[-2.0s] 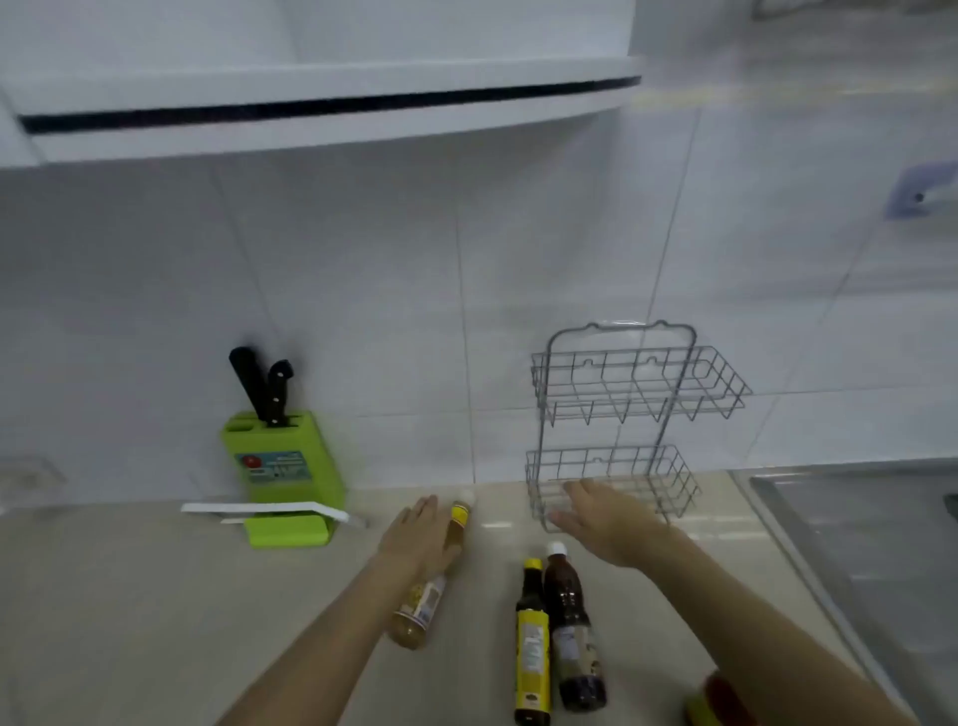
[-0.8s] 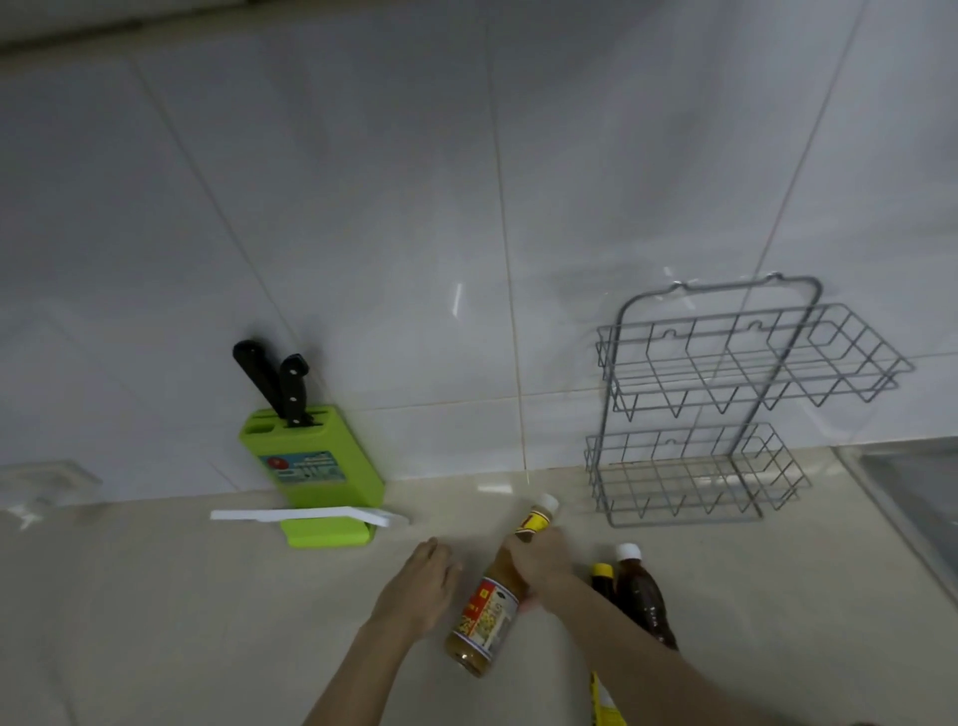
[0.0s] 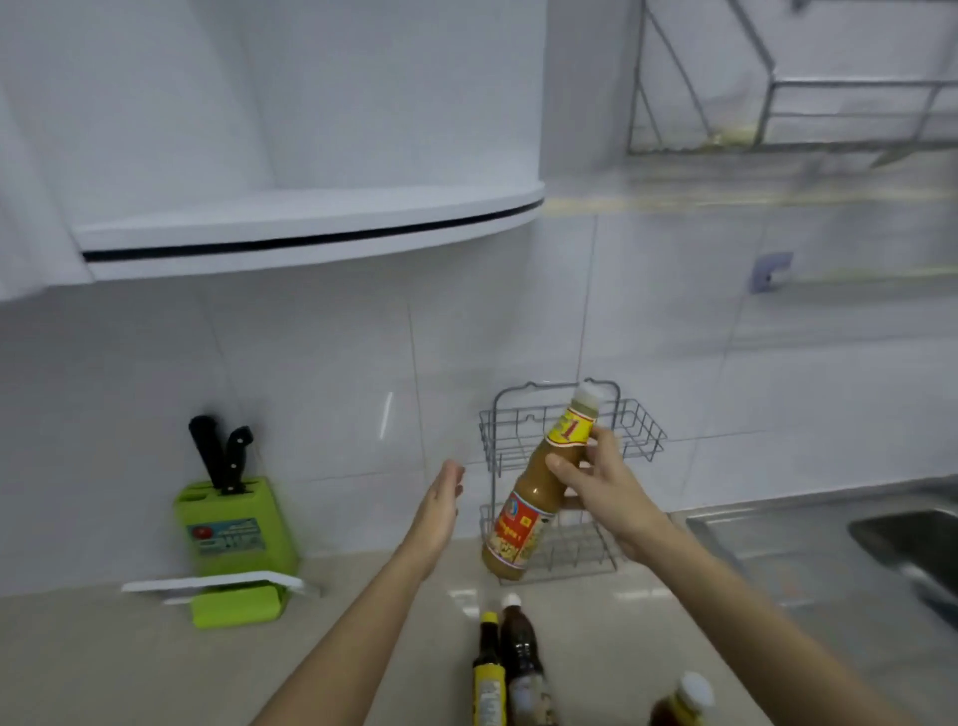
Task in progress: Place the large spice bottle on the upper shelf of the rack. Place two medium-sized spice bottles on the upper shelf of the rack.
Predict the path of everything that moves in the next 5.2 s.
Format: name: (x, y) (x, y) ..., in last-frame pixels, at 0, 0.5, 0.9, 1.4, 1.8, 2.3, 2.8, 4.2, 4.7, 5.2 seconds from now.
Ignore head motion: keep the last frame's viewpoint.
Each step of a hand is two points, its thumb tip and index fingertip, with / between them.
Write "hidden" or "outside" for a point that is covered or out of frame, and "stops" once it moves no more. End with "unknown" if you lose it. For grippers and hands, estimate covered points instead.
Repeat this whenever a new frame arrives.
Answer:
large tan sauce bottle with red and yellow labels: (539, 486) (548, 377) (523, 375) (508, 396) (506, 397) (510, 404) stops
dark sauce bottle with yellow cap and label: (488, 681) (488, 681) (488, 681) (488, 681) (488, 681) (488, 681) (490, 689) (484, 612) (541, 428) (559, 398)
brown sauce bottle with white cap: (524, 669) (524, 669) (524, 669) (524, 669) (524, 669) (524, 669) (531, 680) (547, 597) (621, 419) (603, 395)
left hand: (451, 464)/(464, 469) (454, 434)/(487, 446) (456, 432)/(486, 447) (466, 433)/(496, 440) (467, 432)/(496, 437) (463, 522)/(465, 536) (506, 643)/(489, 610) (500, 558)/(497, 542) (550, 367)/(538, 356) (567, 358)/(556, 347)
right hand: (548, 460)/(564, 432) (555, 357)/(573, 328) (528, 369)/(529, 333) (494, 400)/(513, 369) (506, 402)/(506, 379) (535, 469)/(547, 470) (506, 611)/(521, 594) (554, 539)/(582, 537) (640, 331)/(663, 352) (605, 340)/(632, 353)

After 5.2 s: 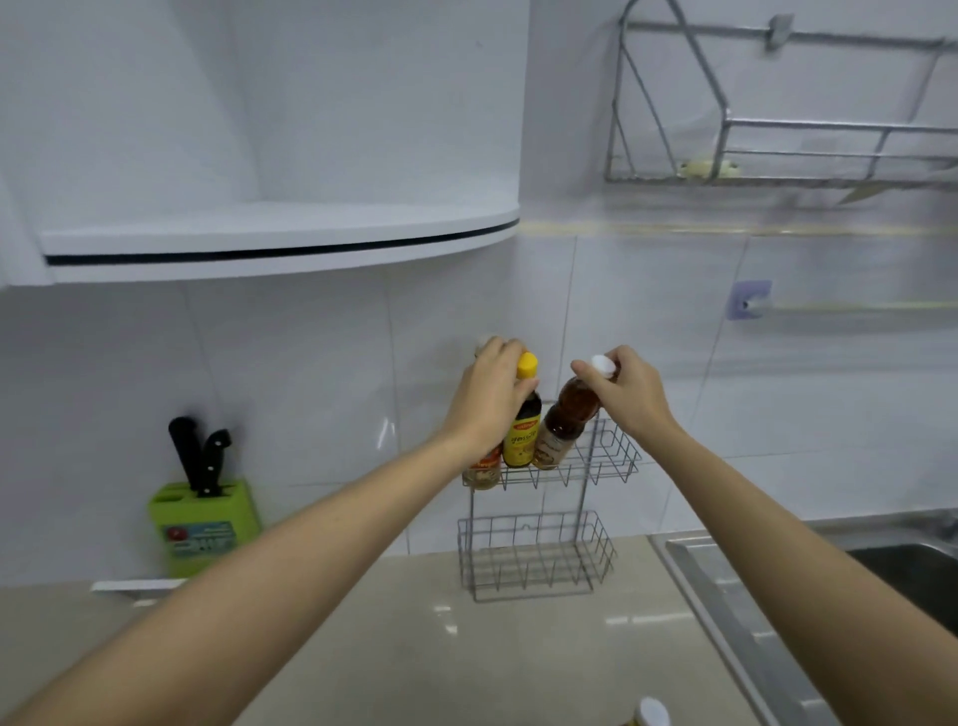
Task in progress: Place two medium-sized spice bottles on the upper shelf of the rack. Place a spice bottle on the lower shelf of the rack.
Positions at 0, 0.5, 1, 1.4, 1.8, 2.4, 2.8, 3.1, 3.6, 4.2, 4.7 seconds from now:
left hand: (535, 376)/(525, 364) (536, 395)/(535, 380) (529, 382)/(532, 378) (536, 394)/(537, 379) (406, 672)/(428, 663) outside outside outside outside outside outside/(441, 705)
right hand: (575, 360)/(600, 373) (554, 385)/(561, 385) (563, 385)/(555, 380) (559, 401)/(569, 384) (497, 612)/(496, 593) outside outside outside outside outside (414, 693)/(456, 638)

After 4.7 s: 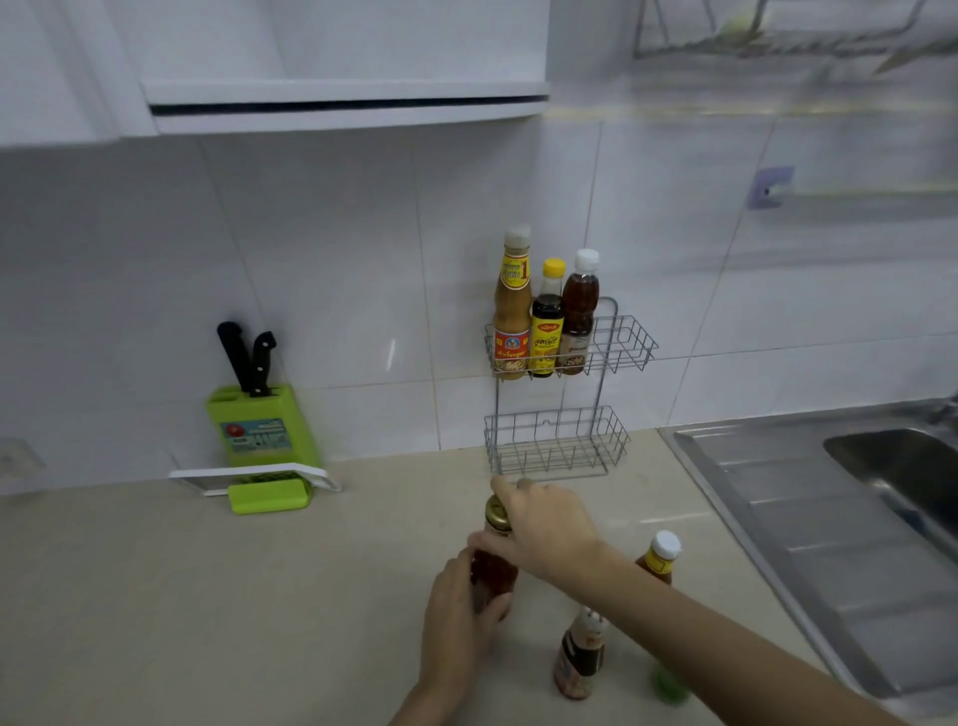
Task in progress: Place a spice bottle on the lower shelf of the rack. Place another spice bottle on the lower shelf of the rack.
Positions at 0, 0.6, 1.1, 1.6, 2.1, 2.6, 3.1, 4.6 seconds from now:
red sauce bottle with gold cap: (494, 563) (550, 415) (518, 420) (506, 425) stops
left hand: (514, 595)/(488, 545) (476, 479)/(480, 467) (479, 473)/(480, 464) (499, 467)/(495, 440) (508, 460)/(504, 441) (496, 514)/(490, 509) (546, 638)/(570, 605) (595, 666)/(589, 620)
right hand: (471, 524)/(501, 487) (584, 399)/(585, 378) (528, 410)/(537, 388) (504, 391)/(513, 396) (498, 399)/(510, 395) (531, 403)/(541, 403) (596, 560)/(596, 561) (587, 591)/(603, 590)

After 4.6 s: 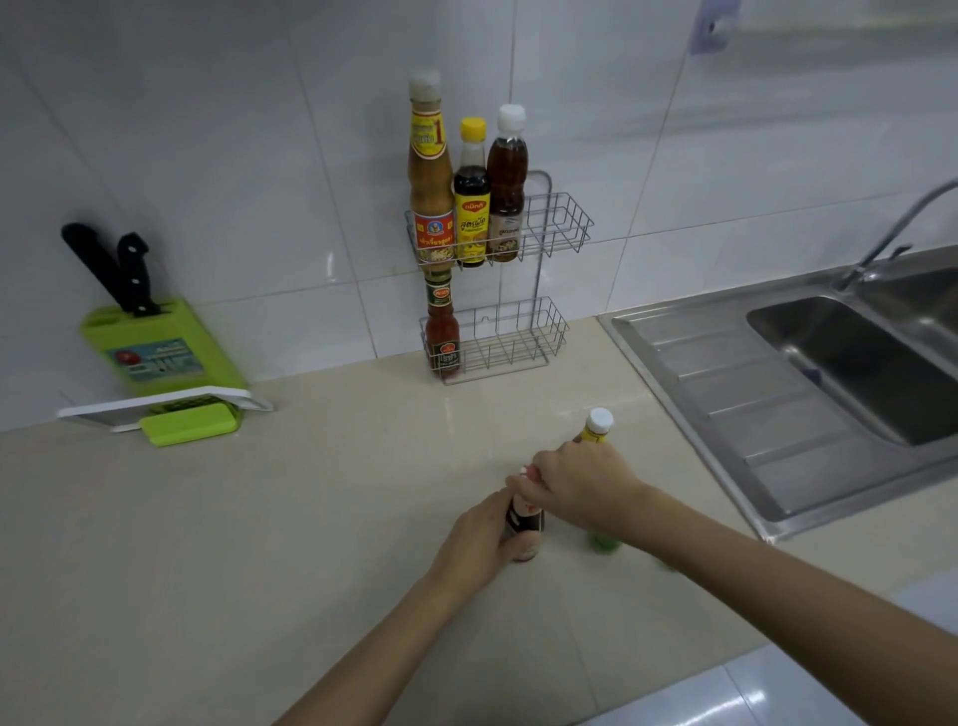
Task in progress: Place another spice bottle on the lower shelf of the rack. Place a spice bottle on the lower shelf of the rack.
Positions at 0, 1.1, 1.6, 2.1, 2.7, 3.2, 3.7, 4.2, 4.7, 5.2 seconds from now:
small dark bottle with red and white cap: (524, 515) (538, 301) (493, 304) (471, 319) stops
small chili sauce bottle with yellow label and white cap: (591, 442) (591, 442) (591, 442) (591, 442) (591, 442) (591, 442) (591, 442) (576, 461) (539, 482) (523, 487)
left hand: (535, 535)/(529, 497) (431, 377)/(441, 381) (422, 362)/(428, 360) (422, 359)/(429, 362) (422, 339)/(431, 351) (435, 352)/(435, 354) (544, 475)/(535, 447) (590, 470)/(585, 443) (556, 489)/(549, 450) (544, 493)/(532, 461)
right hand: (523, 471)/(540, 469) (558, 266)/(564, 260) (505, 282)/(506, 268) (473, 287)/(467, 273) (477, 289)/(465, 272) (500, 304)/(501, 287) (567, 383)/(562, 392) (583, 425)/(592, 406) (546, 438)/(566, 427) (516, 449)/(529, 428)

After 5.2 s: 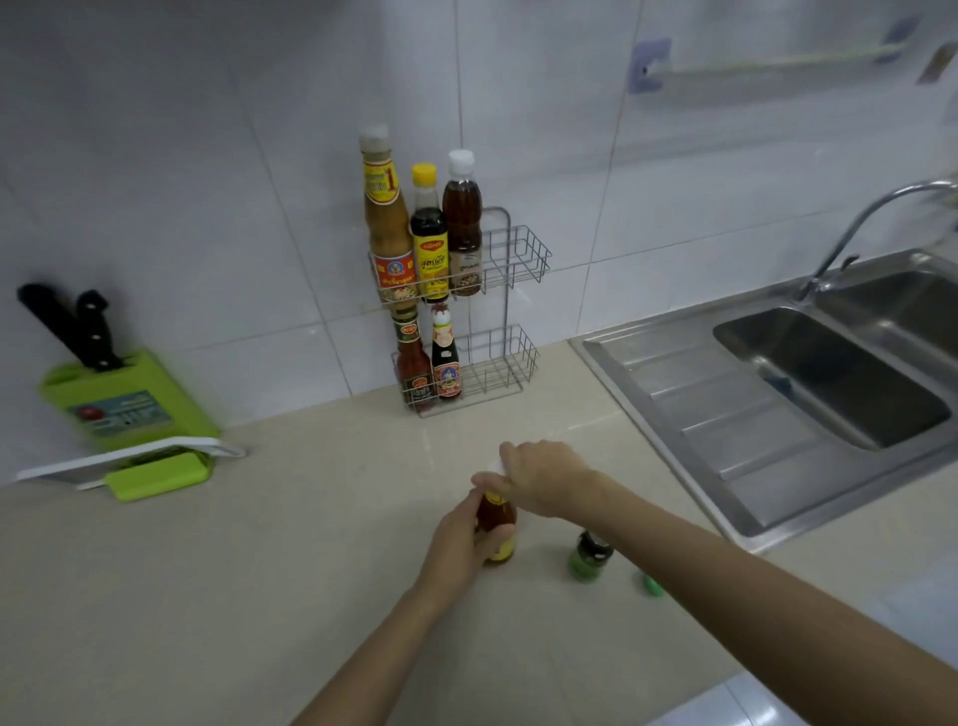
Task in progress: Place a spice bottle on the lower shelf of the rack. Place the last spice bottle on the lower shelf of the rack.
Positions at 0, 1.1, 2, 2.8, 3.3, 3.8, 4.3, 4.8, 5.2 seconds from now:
small chili sauce bottle with yellow label and white cap: (495, 519) (508, 447) (484, 340) (471, 349) stops
small dark bottle with green label: (591, 554) (591, 554) (591, 554) (591, 554) (591, 554) (591, 554) (591, 544) (568, 554) (552, 562)
green bottle cap: (653, 585) (653, 585) (653, 585) (653, 585) (653, 585) (653, 585) (656, 577) (620, 512) (573, 542)
left hand: (517, 524)/(504, 491) (424, 475)/(420, 460) (412, 406)/(405, 368) (410, 411)/(401, 371) (413, 409)/(394, 376) (469, 479)/(472, 466) (614, 569)/(608, 520) (591, 570)/(579, 550) (581, 577)/(574, 556)
right hand: (485, 482)/(498, 459) (517, 394)/(534, 402) (490, 312)/(499, 305) (465, 331)/(466, 327) (465, 344)/(470, 327) (575, 430)/(580, 425) (647, 596)/(660, 552) (614, 526)/(615, 505) (576, 558)/(576, 530)

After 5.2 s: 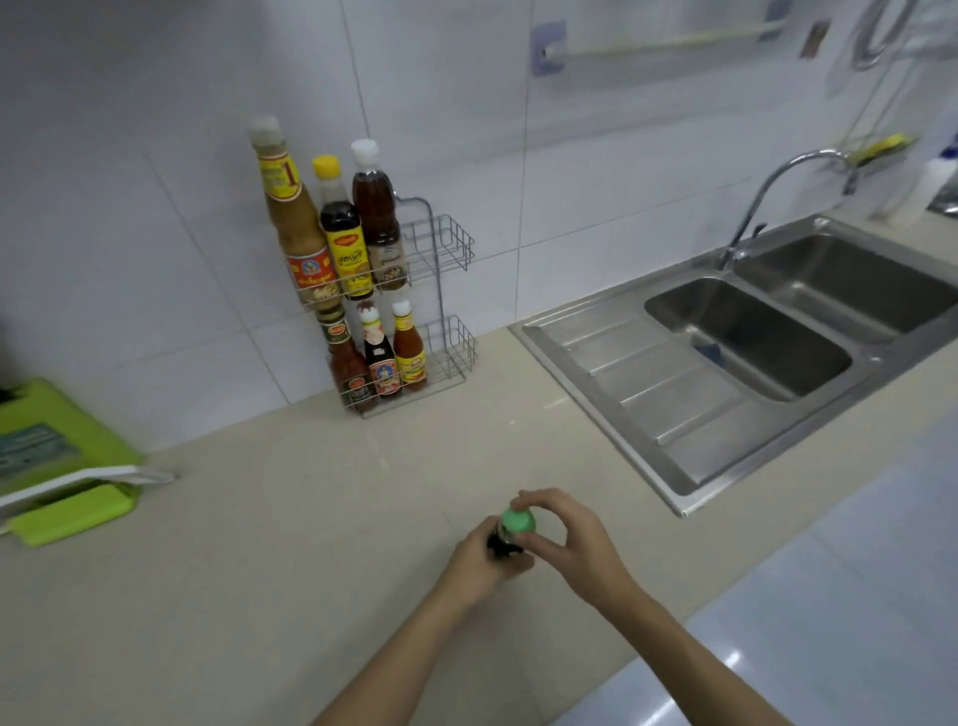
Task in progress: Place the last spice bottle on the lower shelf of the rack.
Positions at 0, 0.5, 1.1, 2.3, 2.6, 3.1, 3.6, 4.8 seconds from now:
small dark bottle with green label: (503, 545) (505, 546) (505, 547) (507, 546) (509, 539) (513, 533) (485, 489) (436, 341)
green bottle cap: (516, 522) (507, 521) (508, 525) (505, 526) (508, 517) (514, 503) (486, 433) (440, 310)
left hand: (528, 555)/(521, 536) (529, 551)/(521, 528) (529, 553)/(520, 530) (528, 554)/(514, 538) (528, 550)/(514, 534) (531, 542)/(515, 530) (492, 512)/(483, 492) (334, 378)/(330, 386)
right hand: (519, 538)/(515, 510) (507, 538)/(499, 509) (518, 546)/(512, 514) (522, 520)/(517, 508) (509, 531)/(522, 496) (507, 514)/(531, 494) (475, 433)/(496, 440) (438, 326)/(441, 310)

